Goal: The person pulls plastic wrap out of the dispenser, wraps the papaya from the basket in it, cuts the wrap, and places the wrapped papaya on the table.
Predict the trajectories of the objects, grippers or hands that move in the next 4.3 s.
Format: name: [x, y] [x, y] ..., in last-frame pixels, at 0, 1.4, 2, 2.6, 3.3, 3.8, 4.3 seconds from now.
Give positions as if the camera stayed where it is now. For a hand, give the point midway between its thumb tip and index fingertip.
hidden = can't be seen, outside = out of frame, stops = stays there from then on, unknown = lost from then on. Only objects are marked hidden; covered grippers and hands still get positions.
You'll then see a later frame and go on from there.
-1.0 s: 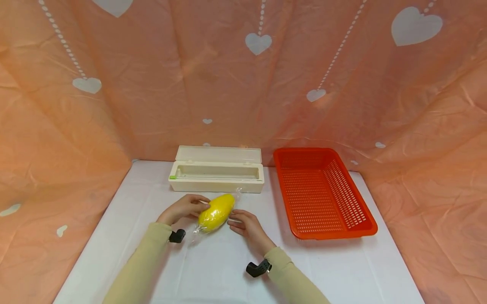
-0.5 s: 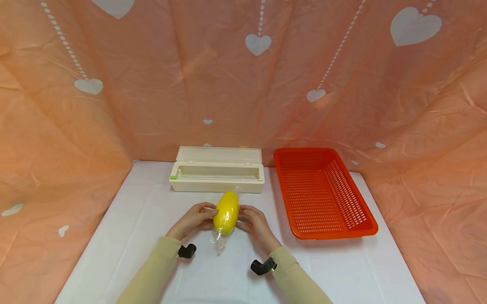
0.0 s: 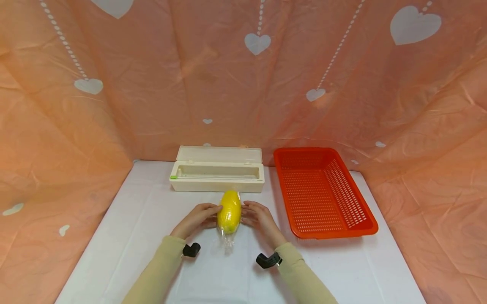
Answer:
right hand: [243, 205] [233, 237] [221, 246] [226, 245] [226, 240] [226, 222] [224, 219]

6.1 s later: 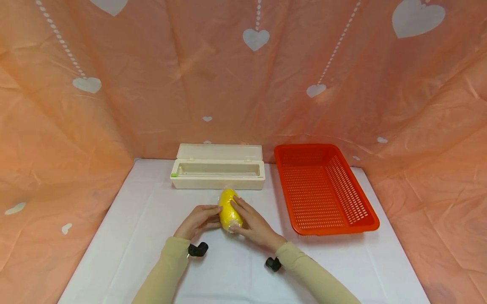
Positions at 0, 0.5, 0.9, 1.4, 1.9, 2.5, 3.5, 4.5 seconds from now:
left hand: [220, 209] [220, 210] [219, 210] [210, 194] [223, 179] [221, 201] [223, 206] [222, 202]
right hand: [228, 215] [228, 211] [227, 214] [231, 224] [236, 220] [241, 216] [229, 216] [230, 235]

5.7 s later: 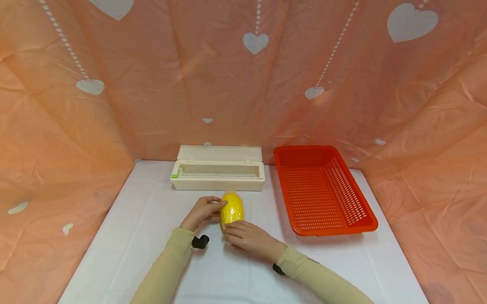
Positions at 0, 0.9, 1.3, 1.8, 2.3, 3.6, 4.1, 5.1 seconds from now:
right hand: [224, 241] [225, 229] [229, 217] [229, 216] [229, 215] [243, 205] [245, 204] [250, 204]

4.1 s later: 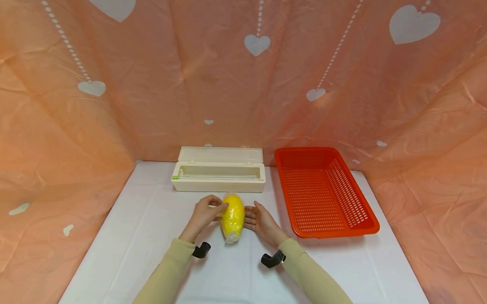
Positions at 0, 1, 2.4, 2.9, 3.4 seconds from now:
yellow papaya in plastic wrap: [233, 217] [239, 213] [243, 209] stops
right hand: [245, 205] [251, 205] [254, 200] [252, 197] [257, 196]

